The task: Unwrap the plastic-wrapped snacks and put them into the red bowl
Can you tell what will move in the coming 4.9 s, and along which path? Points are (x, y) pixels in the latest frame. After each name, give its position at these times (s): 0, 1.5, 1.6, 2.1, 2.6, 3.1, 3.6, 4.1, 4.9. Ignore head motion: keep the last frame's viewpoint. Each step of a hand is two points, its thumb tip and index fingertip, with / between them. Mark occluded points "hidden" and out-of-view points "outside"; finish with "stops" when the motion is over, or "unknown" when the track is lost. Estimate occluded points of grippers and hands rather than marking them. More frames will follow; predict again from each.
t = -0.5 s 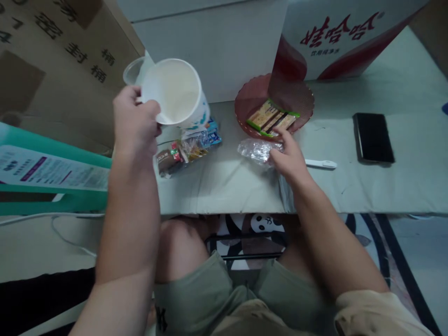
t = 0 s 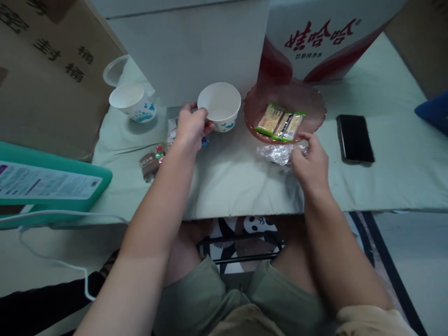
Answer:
crumpled clear plastic wrap: (280, 153) (237, 170) (235, 168) (251, 140) hidden hidden hidden hidden hidden
white paper cup with blue print: (220, 106) (228, 101) stops
bunch of white snack sachets: (173, 128) (173, 128) (173, 128) (173, 128) (173, 128) (174, 130) (193, 150) (217, 174) (228, 168)
clear plastic wrap sheet: (181, 141) (181, 141) (181, 141) (181, 141) (181, 141) (177, 134) (198, 155) (222, 180) (228, 171)
left hand: (207, 112)/(200, 103) (232, 181)/(236, 164) (230, 180)/(236, 163) (223, 161)/(222, 161) (222, 162)/(223, 167) (228, 173)/(232, 176) (216, 161)/(220, 164) (209, 151)/(209, 140) (233, 164)/(228, 150)
right hand: (294, 150)/(296, 135) (235, 180)/(237, 158) (238, 180)/(234, 168) (249, 144)/(250, 143) unknown

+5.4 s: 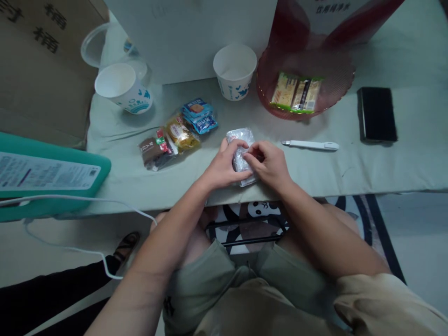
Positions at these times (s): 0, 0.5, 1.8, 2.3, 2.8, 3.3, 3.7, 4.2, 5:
bunch of white snack sachets: (242, 155) (228, 139) (242, 144) (248, 156) (250, 152) (249, 156) (253, 161) (242, 158) (246, 167)
clear plastic wrap sheet: (242, 156) (229, 139) (240, 140) (240, 154) (245, 147) (248, 147) (246, 154) (240, 159) (232, 163)
white utility knife: (311, 145) (306, 141) (293, 141) (302, 144) stops
left hand: (249, 172)/(247, 149) (231, 150)/(226, 141) (239, 144)/(212, 118) (201, 133)/(194, 139) (235, 161)/(238, 145) (238, 158)/(240, 153) (232, 170)/(238, 154) (231, 183)/(224, 188) (202, 150)/(205, 139)
right hand: (245, 154)/(249, 157) (304, 145)/(304, 139) (293, 146)/(289, 135) (287, 151)/(277, 149) (264, 163)/(256, 149) (261, 164)/(255, 166) (249, 199)/(239, 194) (249, 169)/(244, 150) (256, 177)/(250, 161)

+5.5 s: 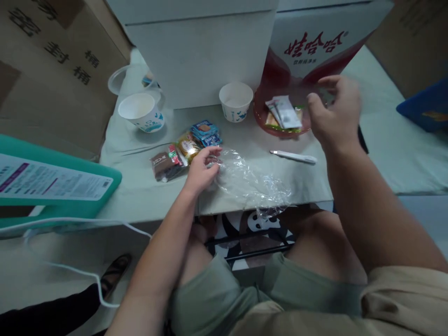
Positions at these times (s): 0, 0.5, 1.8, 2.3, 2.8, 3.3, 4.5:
clear plastic wrap sheet: (249, 184) (245, 186) (247, 173) (243, 168) (242, 172) (246, 169) (245, 164)
left hand: (217, 167)/(222, 151) (224, 176)/(233, 148) (225, 162)/(225, 162) (208, 162)/(209, 158) (194, 146)/(203, 164) (210, 172)/(211, 152) (237, 159)/(237, 156)
right hand: (301, 105)/(308, 94) (256, 170)/(251, 166) (273, 164)/(271, 160) (276, 157)/(270, 151) (291, 145)/(282, 166) (282, 168)/(283, 146) (257, 158)/(257, 148)

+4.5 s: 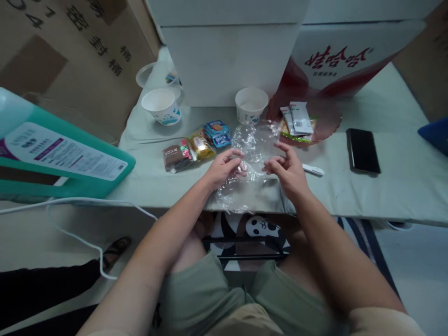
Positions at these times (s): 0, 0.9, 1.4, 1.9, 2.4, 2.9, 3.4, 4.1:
clear plastic wrap sheet: (251, 165) (256, 161) (255, 169) (250, 172) (256, 168) (241, 153) (254, 165) (253, 173)
white utility knife: (306, 168) (306, 168) (306, 168) (306, 168) (306, 168) (298, 161) (288, 155) (289, 154)
left hand: (243, 160)/(244, 157) (244, 163)/(243, 158) (232, 170)/(242, 168) (241, 170)/(236, 146) (245, 171)/(241, 161) (232, 156)/(228, 152) (244, 168)/(235, 161) (238, 150)/(244, 172)
right hand: (263, 161)/(265, 152) (268, 171)/(263, 169) (268, 162)/(274, 145) (263, 174)/(262, 158) (264, 168)/(268, 168) (299, 166)/(298, 164) (264, 164)/(273, 164) (272, 160)/(276, 162)

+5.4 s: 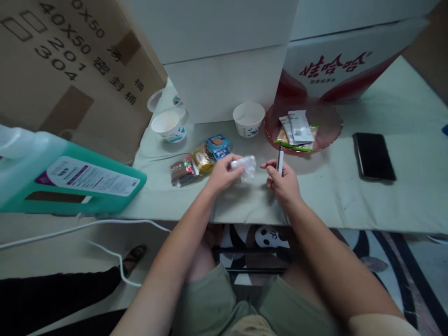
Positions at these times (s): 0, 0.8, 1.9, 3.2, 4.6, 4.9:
white utility knife: (281, 161) (287, 144) (285, 151) (275, 158) (279, 163) (259, 175)
plastic-wrapped blue and red snack packets: (218, 147) (218, 147) (223, 156) (246, 162) (251, 168) (238, 162)
left hand: (246, 167)/(240, 165) (259, 113)/(259, 111) (205, 152)/(208, 149) (252, 180)/(247, 161) (250, 174)/(232, 160) (235, 161)/(229, 158)
right hand: (265, 164)/(266, 166) (272, 149)/(272, 154) (270, 156)/(273, 159) (255, 159)/(264, 162) (259, 166)/(270, 171) (240, 180)/(242, 178)

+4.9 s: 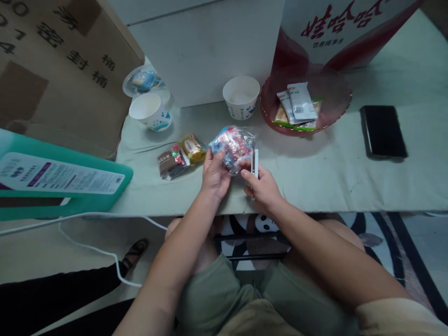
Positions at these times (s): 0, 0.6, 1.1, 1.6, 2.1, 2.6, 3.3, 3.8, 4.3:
white utility knife: (255, 162) (290, 142) (259, 158) (254, 153) (253, 165) (286, 147) (287, 150) stops
plastic-wrapped blue and red snack packets: (232, 149) (234, 153) (235, 153) (235, 149) (210, 138) (239, 164) (255, 162) (249, 163) (255, 161)
left hand: (228, 148)/(222, 145) (237, 154)/(234, 146) (233, 155)/(232, 145) (236, 158)/(234, 144) (212, 140)/(199, 133) (220, 159)/(212, 152) (203, 162)/(200, 150) (232, 159)/(228, 149) (226, 173)/(225, 176)
right hand: (235, 170)/(237, 167) (265, 152)/(265, 144) (248, 168)/(242, 160) (255, 152)/(252, 159) (257, 169)/(257, 179) (286, 151)/(286, 141) (298, 154)/(288, 147) (263, 164)/(253, 149) (299, 144)/(292, 135)

